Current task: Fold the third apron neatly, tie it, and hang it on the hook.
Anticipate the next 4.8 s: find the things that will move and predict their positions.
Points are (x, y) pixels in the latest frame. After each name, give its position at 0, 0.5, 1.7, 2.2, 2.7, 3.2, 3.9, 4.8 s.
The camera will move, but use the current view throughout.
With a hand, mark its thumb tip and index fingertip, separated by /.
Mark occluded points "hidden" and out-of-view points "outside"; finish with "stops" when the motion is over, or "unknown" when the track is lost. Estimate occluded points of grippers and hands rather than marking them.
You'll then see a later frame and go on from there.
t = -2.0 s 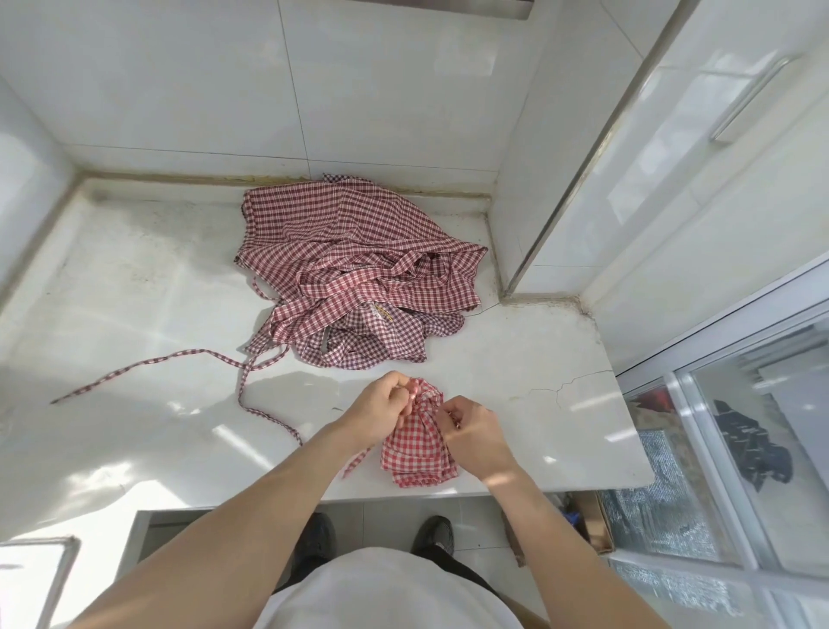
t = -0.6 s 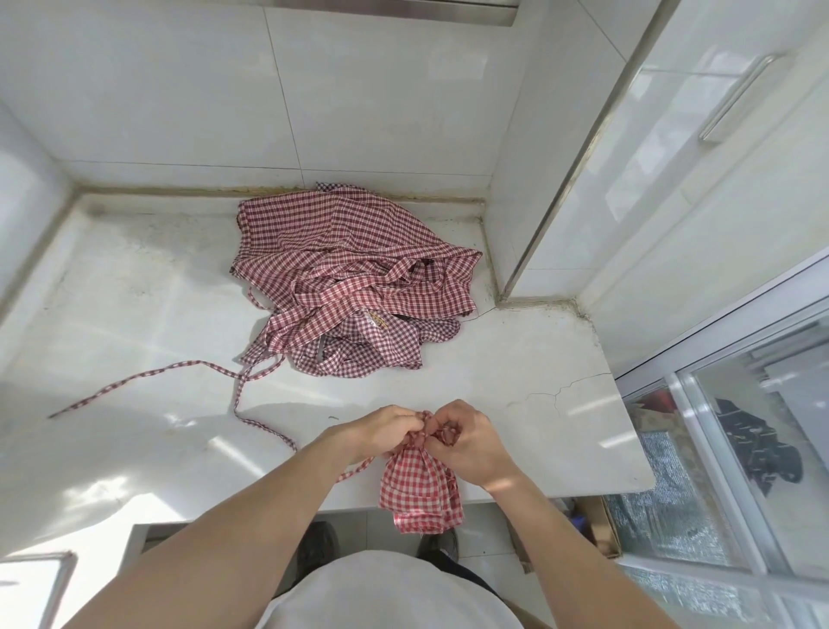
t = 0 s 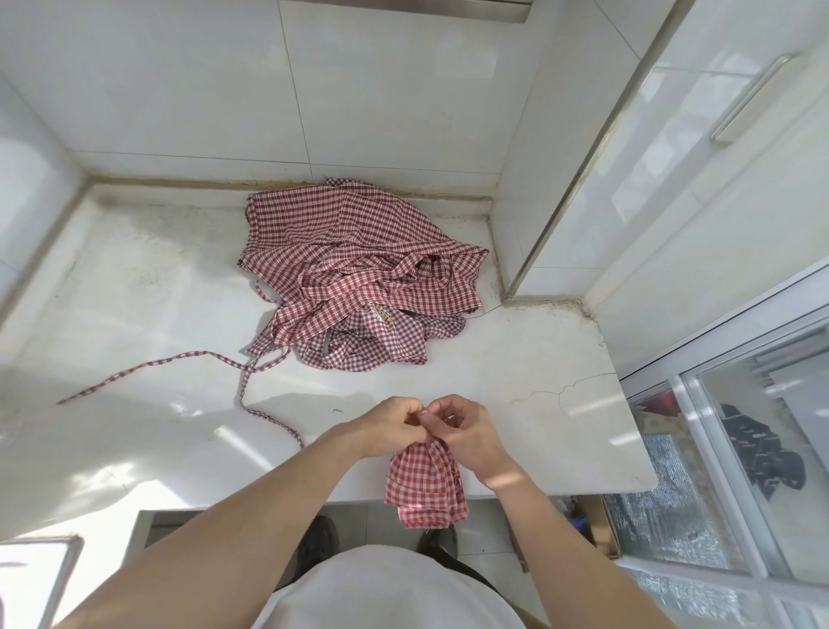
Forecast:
bright red gingham apron bundle: (425, 480) (435, 478) (428, 471) (427, 461) (421, 445) (429, 430) (426, 415) (455, 409)
left hand: (425, 432)/(427, 433) (421, 431)/(424, 427) (404, 413)/(399, 415) (412, 400)/(400, 410) (388, 391)/(377, 402) (378, 392)/(367, 403) (403, 359)/(405, 373) (425, 330)/(424, 340)
right hand: (423, 415)/(424, 417) (425, 439)/(418, 431) (418, 436)/(422, 430) (420, 442)/(422, 443) (437, 434)/(430, 441) (460, 447)/(468, 465) (453, 386)/(433, 403) (501, 373)/(505, 410)

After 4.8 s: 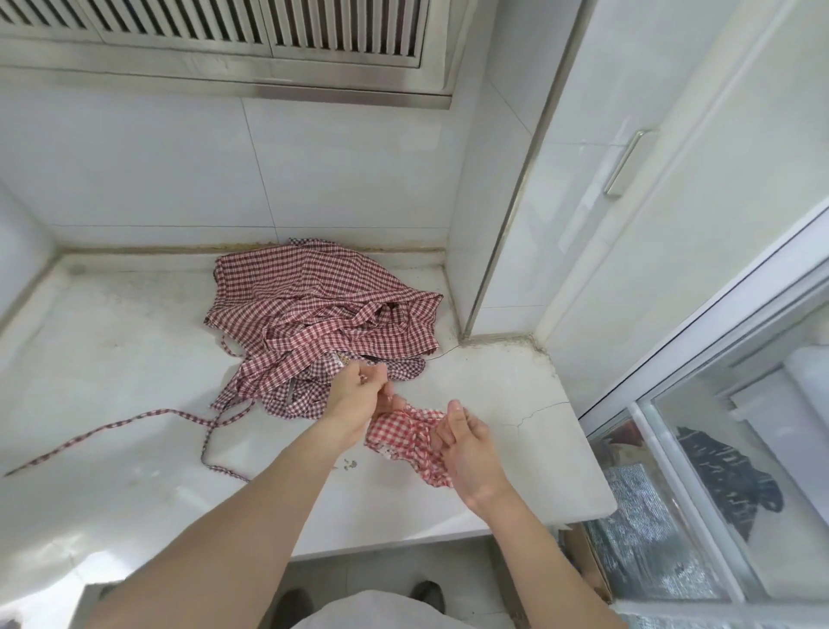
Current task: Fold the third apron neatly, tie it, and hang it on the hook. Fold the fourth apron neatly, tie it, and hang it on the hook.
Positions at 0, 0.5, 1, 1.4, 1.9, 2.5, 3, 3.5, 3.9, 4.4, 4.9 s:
bright red gingham apron bundle: (411, 441) (495, 360) (708, 276) outside outside outside outside outside hidden hidden hidden
red plaid apron with zip pocket: (321, 305) (321, 305) (321, 305) (321, 305) (321, 305) (321, 305) (321, 305) (321, 305) (321, 305) (260, 286) (269, 267)
left hand: (380, 368)/(380, 377) (518, 299)/(502, 300) (792, 166)/(767, 171) outside outside outside outside (499, 297)/(505, 284) (299, 406)/(284, 356) (267, 402)/(273, 399) (210, 280)/(222, 301)
right hand: (452, 403)/(456, 437) (566, 338)/(571, 335) (750, 200)/(769, 180) outside outside outside outside (568, 255)/(563, 234) (342, 402)/(346, 348) (376, 410)/(357, 385) (401, 403)/(387, 401)

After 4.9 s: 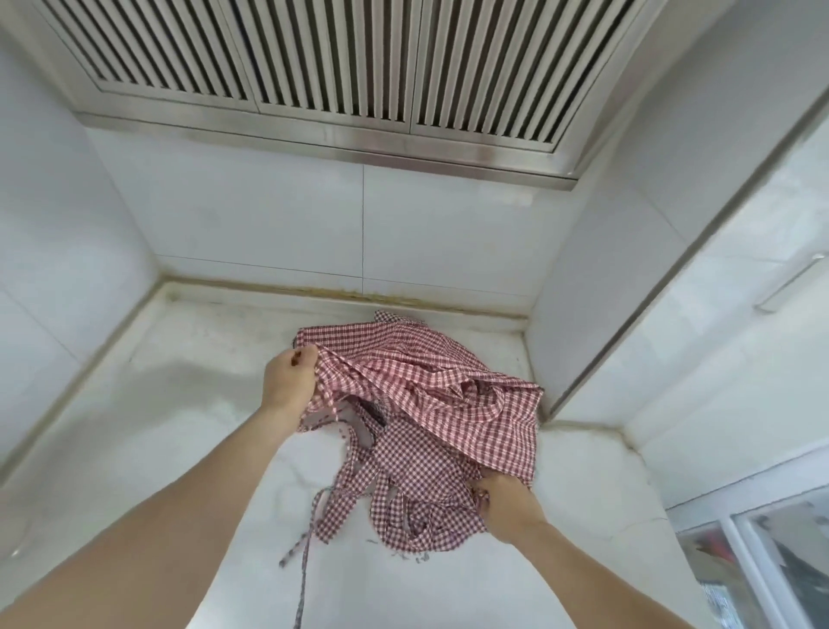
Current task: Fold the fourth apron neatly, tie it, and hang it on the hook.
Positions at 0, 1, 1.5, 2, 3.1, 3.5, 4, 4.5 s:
red plaid apron with zip pocket: (421, 386) (335, 422) (448, 297) (538, 495) (474, 498) (419, 461) (414, 346) (410, 299)
purple checked apron with daisy: (414, 486) (414, 486) (377, 500) (390, 470) (266, 384) hidden hidden hidden
left hand: (312, 346)/(319, 367) (295, 494)/(291, 482) (360, 388)/(342, 398) (428, 536)/(394, 448) (347, 419)/(333, 422) (431, 469)/(420, 454) (388, 277)/(374, 275) (398, 122)/(329, 150)
right hand: (481, 497)/(463, 489) (433, 442)/(425, 405) (532, 201)/(510, 211) (550, 440)/(524, 404) (479, 491)/(481, 497) (456, 444)/(458, 403) (535, 292)/(539, 256) (619, 132)/(641, 155)

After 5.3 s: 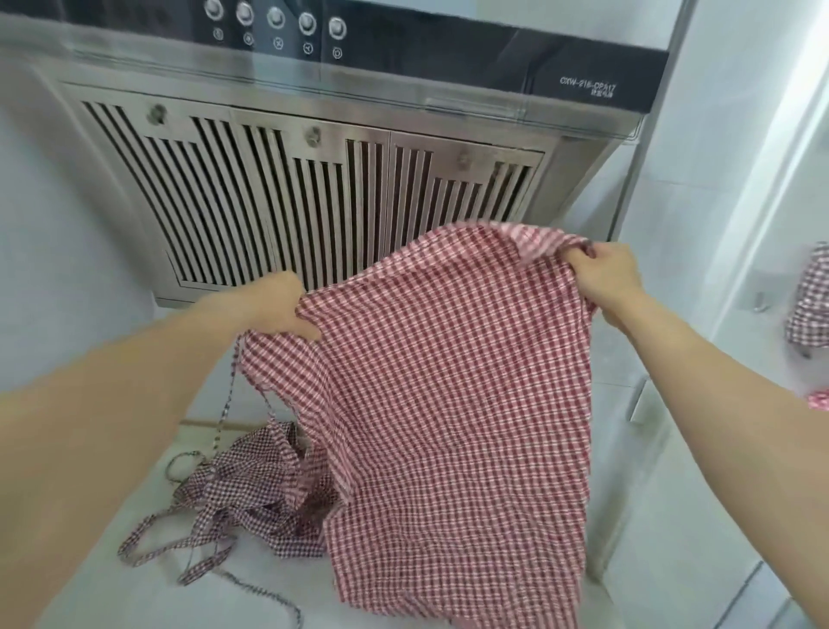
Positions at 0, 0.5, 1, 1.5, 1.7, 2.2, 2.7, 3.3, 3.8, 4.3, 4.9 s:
red plaid apron with zip pocket: (453, 421) (414, 444) (410, 465) (413, 440) (402, 433) (429, 437) (411, 450) (425, 485) (410, 462) (401, 398) (390, 434)
left hand: (324, 336)/(289, 329) (357, 279)/(339, 290) (405, 359)/(392, 354) (286, 261)/(302, 279) (275, 254)/(329, 294) (298, 298)/(281, 287) (235, 286)/(228, 306) (404, 419)/(390, 364) (381, 376)/(370, 373) (267, 269)/(274, 271) (318, 349)/(313, 353)
right hand: (559, 243)/(574, 276) (517, 330)/(546, 320) (431, 341)/(453, 347) (485, 362)/(519, 368) (498, 341)/(543, 340) (539, 323)/(563, 335) (537, 361)/(560, 338) (485, 324)/(479, 312) (573, 325)/(563, 324) (589, 269)/(574, 251) (549, 337)/(553, 336)

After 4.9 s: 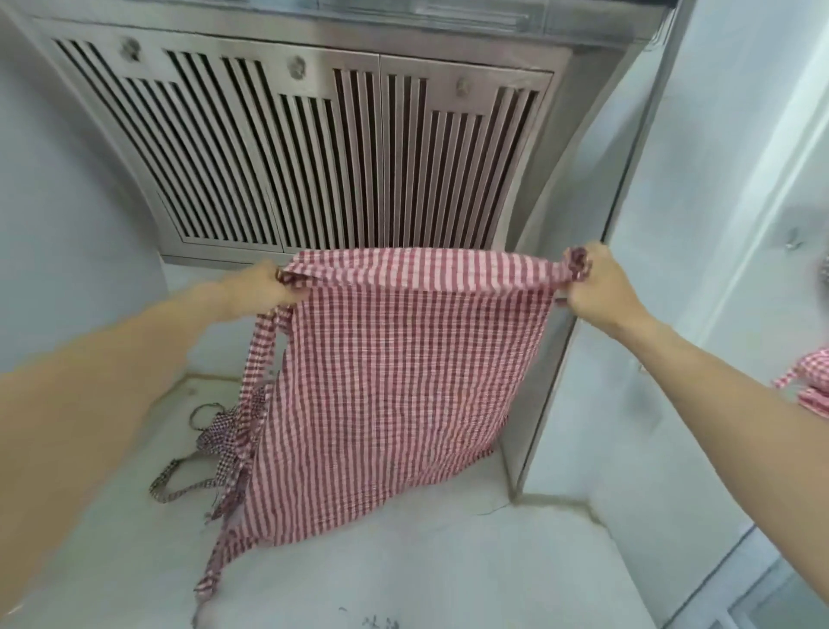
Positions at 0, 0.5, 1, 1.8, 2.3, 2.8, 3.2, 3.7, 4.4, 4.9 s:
red plaid apron with zip pocket: (389, 383) (420, 419) (489, 449) (447, 420) (417, 466) (436, 376) (441, 365) (420, 369) (406, 344) (416, 404)
left hand: (315, 300)/(310, 304) (319, 348)/(304, 342) (468, 245)/(465, 259) (379, 290)/(384, 308) (398, 219)/(412, 222) (362, 274)/(332, 236) (324, 214)/(324, 221) (284, 230)/(283, 235) (278, 200)/(260, 229) (302, 315)/(294, 310)
right hand: (554, 283)/(558, 281) (556, 319)/(554, 313) (469, 304)/(480, 296) (460, 289)/(479, 261) (410, 367)/(417, 362) (541, 290)/(565, 314) (577, 286)/(607, 292) (590, 310)/(597, 315) (577, 251)/(568, 262) (558, 401)/(558, 405)

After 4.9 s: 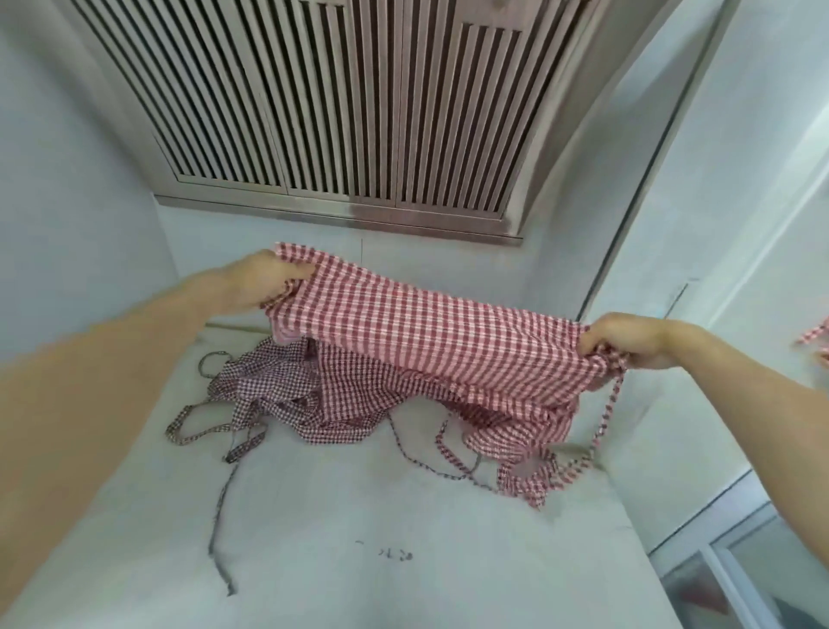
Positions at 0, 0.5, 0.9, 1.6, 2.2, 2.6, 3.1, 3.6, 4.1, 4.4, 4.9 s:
red plaid apron with zip pocket: (434, 357) (416, 495) (403, 453) (403, 464) (355, 492) (350, 492) (362, 493) (372, 496) (389, 540) (400, 540) (405, 552)
left hand: (315, 263)/(305, 257) (300, 453)/(291, 461) (313, 405)/(281, 406) (294, 516)/(289, 523) (383, 528)/(354, 488) (377, 568)/(347, 505) (376, 571)/(348, 506) (385, 568)/(349, 508) (431, 615)/(397, 546) (363, 544)/(351, 531) (289, 487)/(261, 502)
right hand: (579, 356)/(579, 360) (552, 489)/(550, 484) (507, 409)/(523, 388) (488, 542)/(525, 499) (522, 558)/(522, 547) (643, 529)/(638, 522) (552, 495)/(557, 495) (589, 566)/(605, 567) (528, 546)/(517, 521) (458, 585)/(462, 540) (473, 601)/(481, 532)

